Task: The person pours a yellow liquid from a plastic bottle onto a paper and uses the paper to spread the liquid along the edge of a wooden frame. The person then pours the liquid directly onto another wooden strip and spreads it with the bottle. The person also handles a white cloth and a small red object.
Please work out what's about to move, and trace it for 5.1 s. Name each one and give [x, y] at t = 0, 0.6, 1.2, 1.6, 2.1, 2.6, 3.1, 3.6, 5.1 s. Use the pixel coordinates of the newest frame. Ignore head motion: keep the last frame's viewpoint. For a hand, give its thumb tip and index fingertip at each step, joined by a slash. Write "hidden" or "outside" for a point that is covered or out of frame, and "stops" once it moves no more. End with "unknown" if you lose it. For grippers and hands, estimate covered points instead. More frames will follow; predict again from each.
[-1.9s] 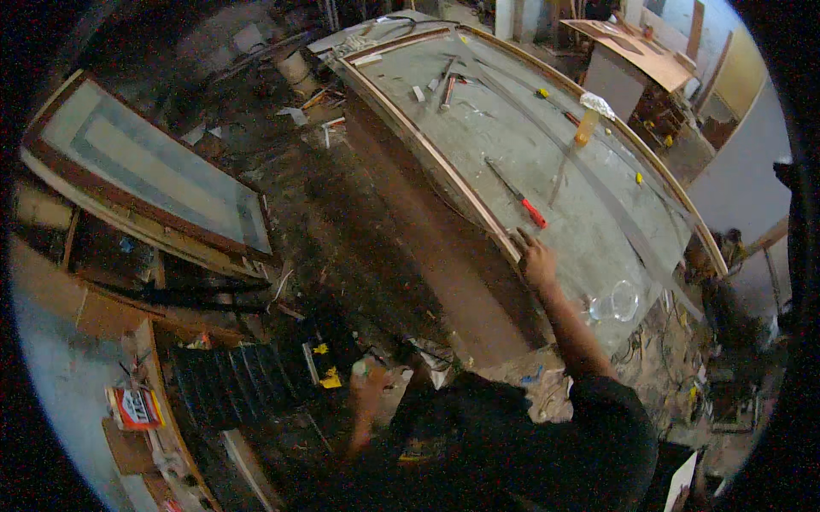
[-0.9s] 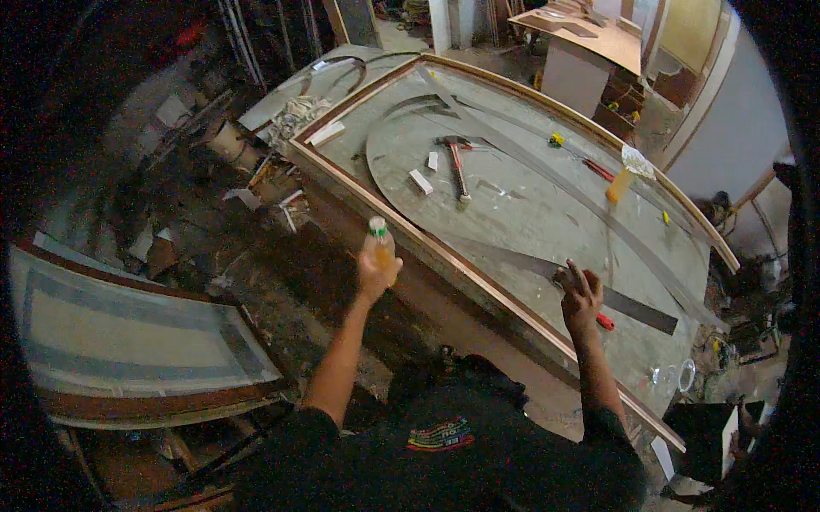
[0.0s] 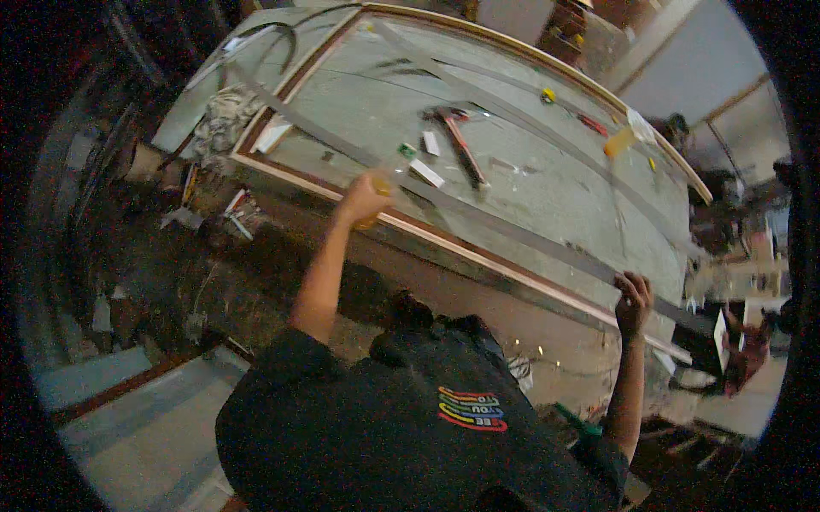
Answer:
plastic bottle of yellow liquid: [378, 192] [332, 246] [362, 247] [369, 248] [481, 272] [594, 285] [674, 360] [665, 353] [640, 297]
long grey edging strip: [455, 206] [538, 253] [510, 247] [481, 229] [564, 258] [564, 258] [538, 251] [542, 252] [556, 249]
green bottle cap: [406, 151] [324, 205] [354, 211] [365, 215] [475, 264] [546, 293] [641, 335] [631, 320] [612, 290]
small cloth wad stopper: [355, 221] [323, 199] [353, 204] [366, 209] [475, 259] [538, 293] hidden hidden [607, 289]
left hand: [389, 202]/[386, 180] [351, 251]/[336, 219] [382, 256]/[369, 224] [392, 258]/[380, 237] [503, 289]/[497, 255] [532, 289]/[530, 254] [504, 245]/[513, 228] [495, 248]/[507, 236] [488, 248]/[510, 247]
right hand: [627, 289]/[621, 278] [605, 296]/[604, 279] [618, 309]/[621, 297] [629, 313]/[634, 301] [517, 287]/[482, 307] [621, 276]/[610, 265] [700, 352]/[697, 354] [697, 357]/[692, 352] [670, 297]/[660, 290]

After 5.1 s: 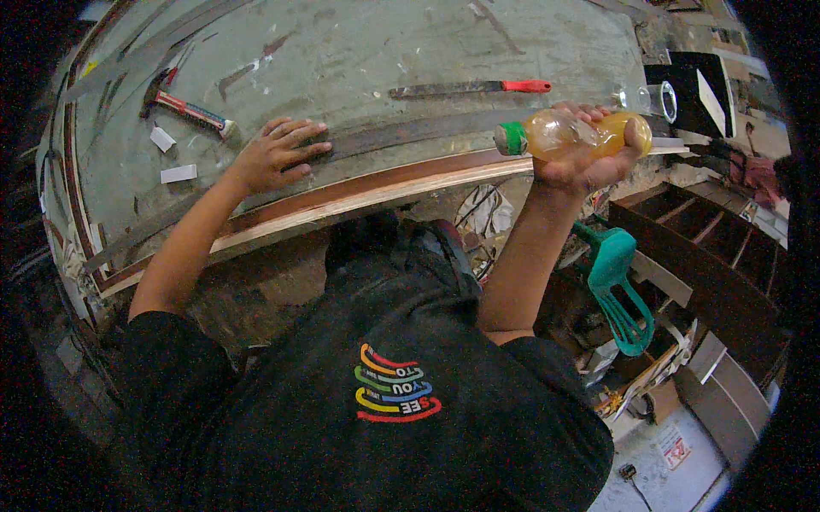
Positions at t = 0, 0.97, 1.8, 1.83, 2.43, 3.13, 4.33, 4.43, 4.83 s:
plastic bottle of yellow liquid: [574, 134] [604, 145] [517, 113] [533, 112] [551, 119] [607, 139] [643, 152] [640, 149] [481, 100]
long grey edging strip: [352, 142] [370, 137] [372, 134] [371, 135] [381, 134] [386, 138] [386, 135] [388, 134] [377, 133]
green bottle cap: [512, 138] [574, 168] [520, 136] [518, 135] [489, 121] [557, 144] [604, 153] [599, 149] hidden
small cloth wad stopper: [501, 140] [566, 172] hidden hidden hidden [547, 145] [591, 152] [586, 149] hidden
right hand: [637, 127]/[611, 113] [658, 136]/[625, 114] [470, 106]/[521, 94] [486, 102]/[538, 96] [577, 111]/[562, 96] [646, 128]/[618, 103] [692, 167]/[661, 132] [684, 164]/[655, 133] [445, 113]/[511, 93]

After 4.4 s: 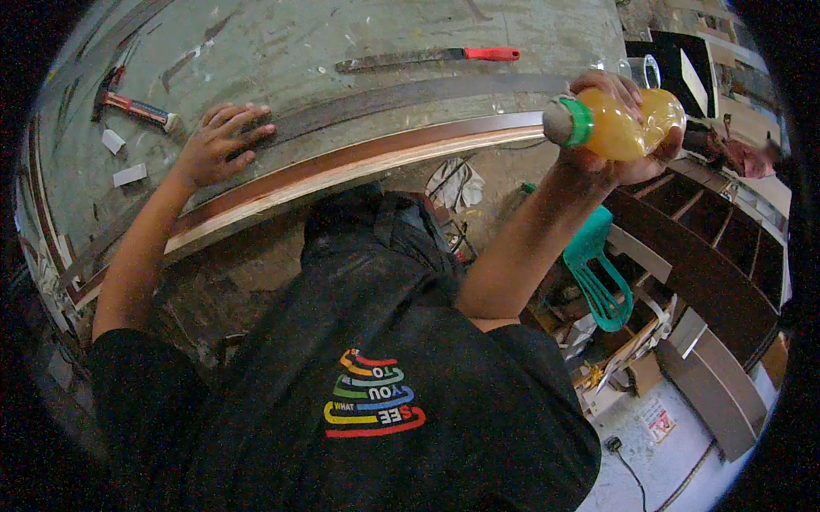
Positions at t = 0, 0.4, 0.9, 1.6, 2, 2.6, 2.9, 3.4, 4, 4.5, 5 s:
plastic bottle of yellow liquid: [621, 123] [436, 69] [489, 66] [546, 102] [550, 102] [538, 88] [494, 63] [502, 57] [577, 121] [618, 238] [513, 349]
long grey edging strip: [327, 113] [320, 120] [322, 125] [321, 120] [322, 119] [323, 117] [323, 121] [324, 121] [326, 108] [325, 95] [257, 116]
green bottle cap: [573, 122] hidden hidden [492, 119] [502, 113] [450, 94] [433, 90] [471, 98] [527, 112] [583, 230] [486, 345]
small cloth wad stopper: [557, 122] hidden hidden [483, 121] [491, 115] hidden hidden hidden [510, 110] [563, 226] hidden
left hand: [245, 150]/[269, 128] [246, 153]/[270, 130] [246, 154]/[271, 130] [244, 152]/[269, 129] [245, 152]/[269, 129] [246, 150]/[272, 128] [246, 151]/[271, 128] [247, 151]/[272, 128] [247, 147]/[272, 124] [249, 146]/[270, 121] [434, 397]/[448, 407]
right hand: [674, 144]/[639, 106] [395, 86]/[470, 60] [424, 59]/[515, 58] [594, 97]/[561, 76] [600, 87]/[565, 66] [512, 69]/[535, 73] [446, 56]/[504, 57] [458, 46]/[499, 44] [614, 125]/[588, 105] [668, 249]/[644, 220] [584, 300]/[556, 272]

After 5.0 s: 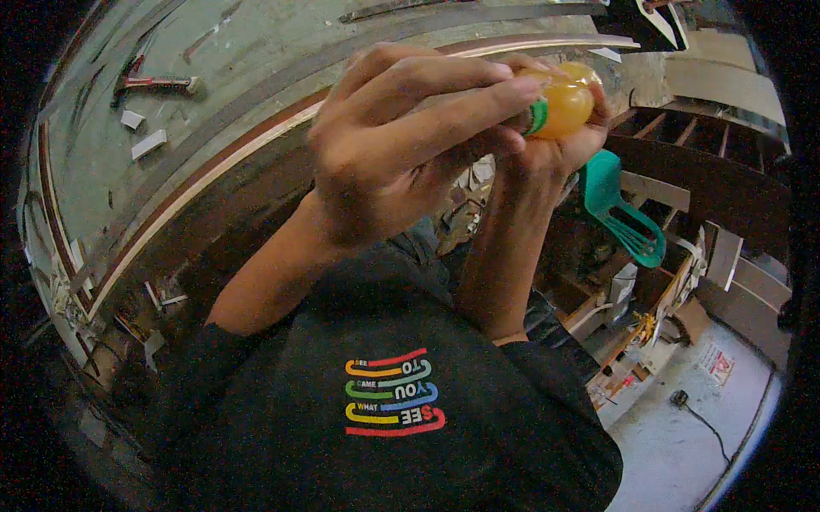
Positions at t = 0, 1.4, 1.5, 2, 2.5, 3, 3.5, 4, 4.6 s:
plastic bottle of yellow liquid: [561, 105] [296, 289] [279, 282] [182, 359] [153, 397] [109, 377] [84, 377] [78, 402] [84, 409]
left hand: [507, 141]/[522, 87] [325, 277]/[267, 245] [309, 277]/[258, 255] [196, 354]/[176, 352] [164, 389]/[151, 374] [124, 377]/[115, 359] [98, 384]/[86, 366] [93, 408]/[83, 393] [92, 412]/[86, 397]
right hand: [603, 90]/[564, 62] [249, 269]/[284, 254] [230, 273]/[273, 251] [154, 351]/[171, 331] [135, 390]/[132, 375] [93, 368]/[97, 354] [72, 374]/[73, 371] [68, 409]/[67, 401] [80, 412]/[73, 406]

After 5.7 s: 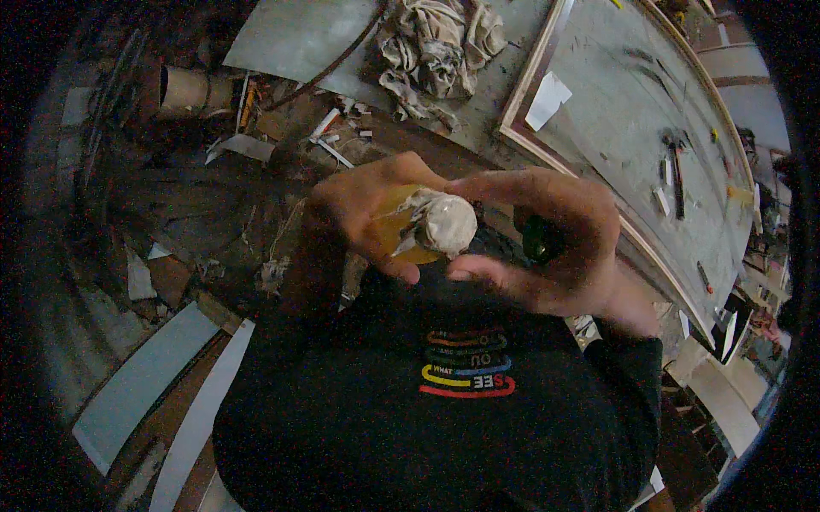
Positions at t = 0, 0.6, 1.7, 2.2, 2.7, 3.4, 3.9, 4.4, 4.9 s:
plastic bottle of yellow liquid: [410, 224] [432, 191] [261, 241] [221, 286] [201, 113] [288, 23] [263, 36] [263, 36] hidden
green bottle cap: [539, 238] hidden hidden hidden hidden [311, 26] [305, 45] [305, 45] hidden
small cloth wad stopper: [445, 223] [485, 165] hidden hidden hidden hidden hidden hidden hidden
white cloth rag: [438, 45] [438, 45] [438, 45] [438, 45] [438, 45] [438, 45] [440, 50] [456, 142] [622, 365]
left hand: [406, 283]/[459, 228] [433, 253]/[452, 198] [322, 247]/[301, 219] [269, 271]/[249, 260] [251, 104]/[242, 94] [318, 35]/[297, 24] [404, 67]/[388, 25] [443, 222]/[448, 187] [609, 351]/[617, 344]
right hand: [459, 264]/[470, 177] [532, 178]/[533, 159] [290, 91]/[289, 77] [331, 196]/[336, 188] [403, 82]/[404, 76] [331, 42]/[335, 20] [465, 48]/[469, 49] [464, 196]/[482, 180] [623, 382]/[626, 374]

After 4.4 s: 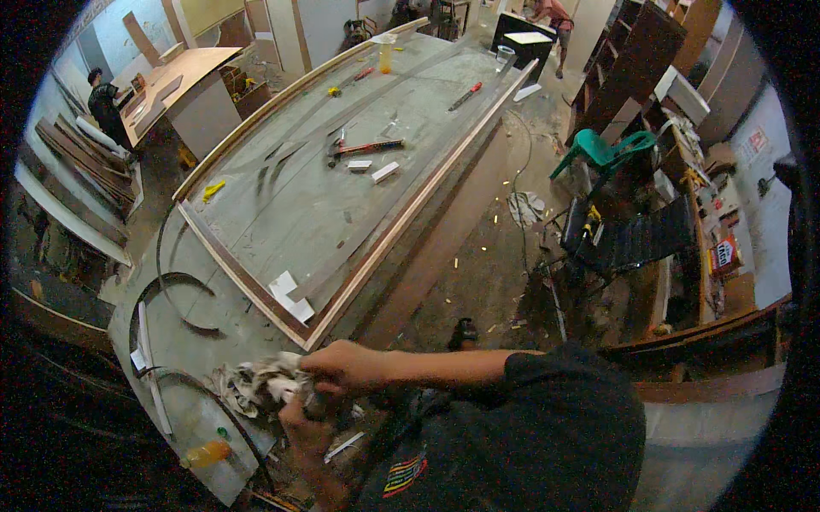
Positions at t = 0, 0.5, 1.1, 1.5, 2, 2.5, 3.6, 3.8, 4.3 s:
white cloth rag: [279, 381] [533, 218] [566, 117] [584, 87] [586, 39] [573, 20] [571, 17] [570, 13] [560, 10]
left hand: [338, 400]/[317, 387] [509, 242]/[502, 233] [568, 118]/[562, 116] [586, 91]/[585, 92] [580, 40]/[577, 42] [573, 25]/[572, 26] [574, 24]/[574, 28] [570, 18]/[571, 21] [560, 13]/[559, 13]
right hand: [319, 384]/[308, 371] [547, 217]/[542, 211] [576, 129]/[574, 127] [585, 87]/[586, 92] [587, 41]/[585, 45] [576, 21]/[576, 19] [575, 13]/[574, 14] [572, 8]/[573, 10] [563, 11]/[563, 11]

